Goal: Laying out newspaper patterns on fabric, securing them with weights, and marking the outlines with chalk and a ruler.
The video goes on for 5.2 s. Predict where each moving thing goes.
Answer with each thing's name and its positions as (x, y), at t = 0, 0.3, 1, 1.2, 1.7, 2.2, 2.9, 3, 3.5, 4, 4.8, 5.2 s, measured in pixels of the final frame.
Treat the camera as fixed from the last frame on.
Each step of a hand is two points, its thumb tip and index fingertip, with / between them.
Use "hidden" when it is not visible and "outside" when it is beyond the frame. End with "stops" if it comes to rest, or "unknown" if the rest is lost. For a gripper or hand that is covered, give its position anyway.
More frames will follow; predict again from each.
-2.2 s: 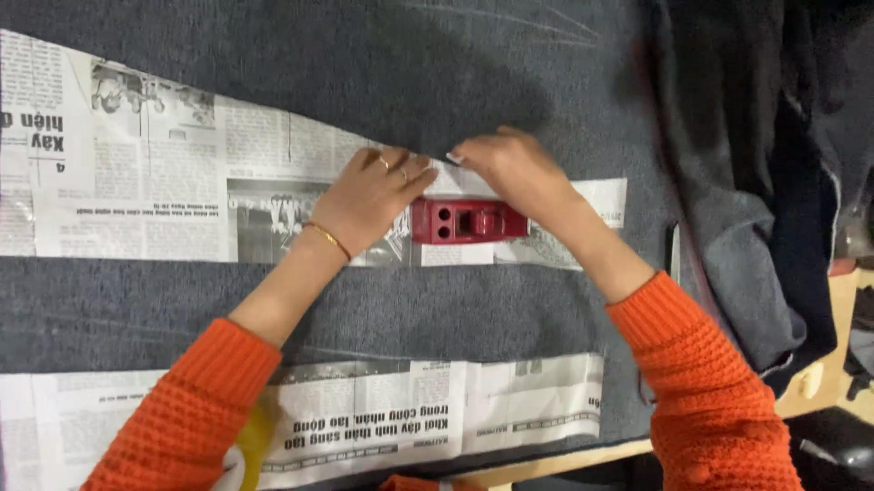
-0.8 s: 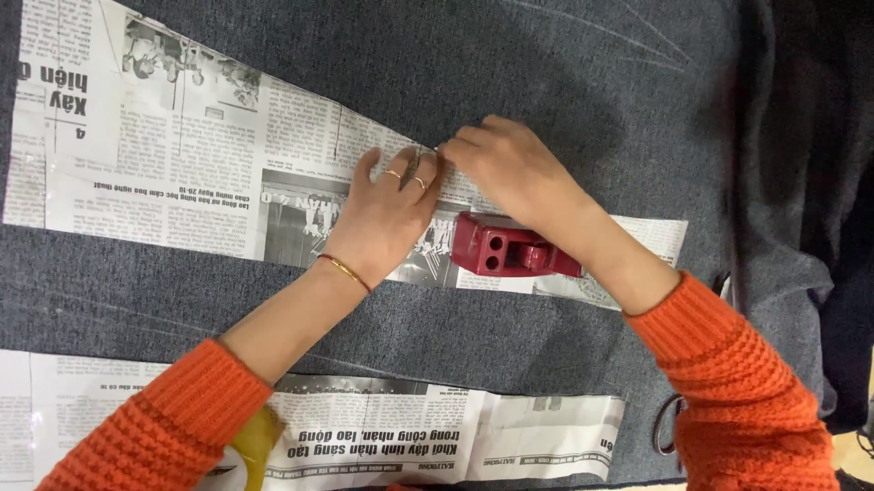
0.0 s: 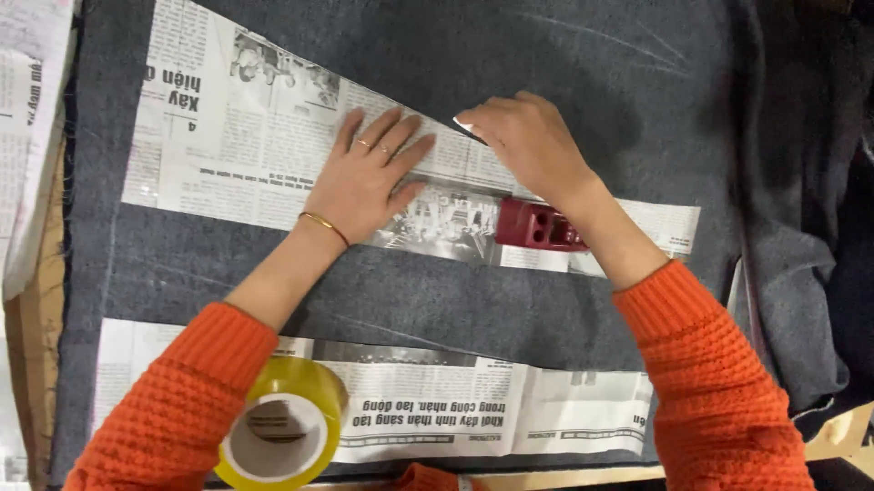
white tailor's chalk: (464, 124) (442, 118) (525, 141) (525, 141) (525, 141) (525, 141) (541, 143) (521, 128) (379, 83) (352, 74) (309, 59) (353, 45)
yellow tape roll: (280, 426) (280, 426) (280, 426) (280, 426) (310, 381) (338, 175) stops
left hand: (423, 185)/(432, 140) (425, 179)/(437, 135) (413, 179)/(426, 136) (376, 175)/(382, 121) (290, 142)/(297, 88) (274, 129)/(291, 87) (335, 79)/(344, 66) (396, 123)/(390, 118) (398, 146)/(384, 127) (389, 159)/(369, 130) (339, 135)/(327, 105) (318, 119)/(314, 97)
right hand: (472, 124)/(456, 125) (450, 114)/(445, 125) (477, 213)/(476, 173) (337, 447)/(262, 429) (297, 408)/(299, 382) (344, 226)/(347, 201) (538, 154)/(545, 143) (524, 138)/(530, 133) (394, 88)/(388, 91) (424, 113)/(429, 123) (329, 76)/(337, 83) (372, 43)/(375, 54)

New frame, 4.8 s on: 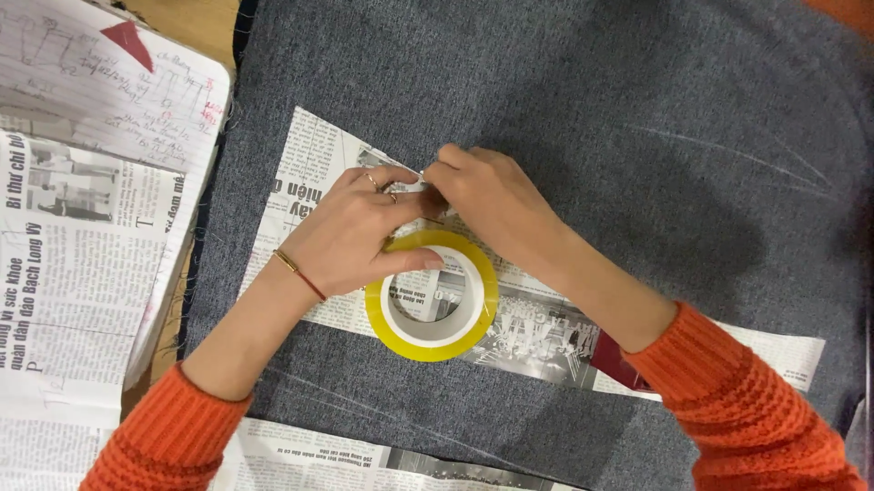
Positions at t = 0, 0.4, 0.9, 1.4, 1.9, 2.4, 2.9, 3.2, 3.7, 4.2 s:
white tailor's chalk: (422, 175) (473, 175) (410, 161) (388, 159) (346, 125) (324, 119) (301, 113) (286, 115) (281, 97) hidden
left hand: (449, 265)/(433, 220) (430, 247)/(422, 211) (393, 210)/(381, 162) (400, 219)/(387, 170) (381, 202)/(355, 159) (394, 213)/(364, 156) (393, 209)/(326, 134) (403, 217)/(332, 131) (413, 209)/(333, 133) (410, 209)/(341, 149)
right hand: (436, 186)/(442, 191) (489, 170)/(490, 177) (421, 167)/(405, 155) (399, 157)/(397, 165) (358, 124)/(359, 128) (331, 107)/(330, 125) (325, 109)/(320, 116) (307, 104)/(310, 113) (289, 92)/(297, 92) (301, 90)/(316, 115)

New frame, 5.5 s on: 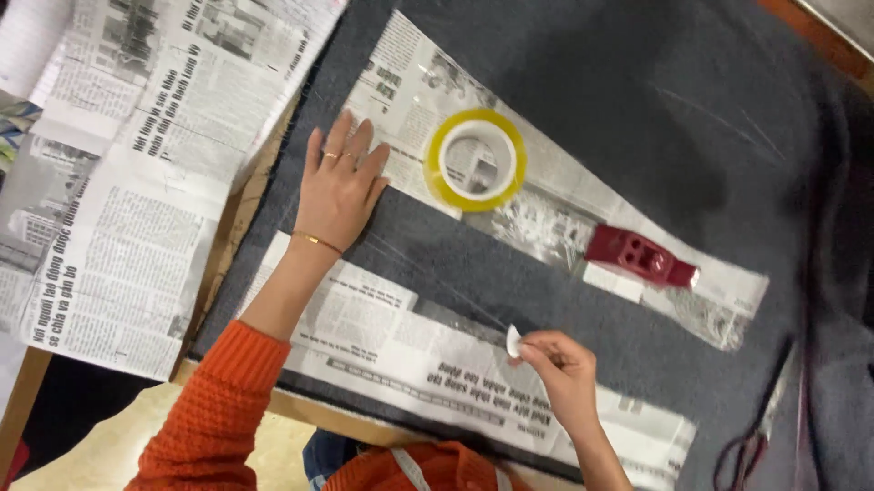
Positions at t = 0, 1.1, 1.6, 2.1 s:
white tailor's chalk: (513, 341) (787, 434) (796, 434) outside
long clear ruler: (806, 307) (806, 307) (790, 331) outside
left hand: (385, 173)/(386, 150) outside/(672, 490) unknown
right hand: (521, 346)/(517, 346) (785, 431)/(785, 441) (792, 430)/(796, 438) outside/(870, 479)

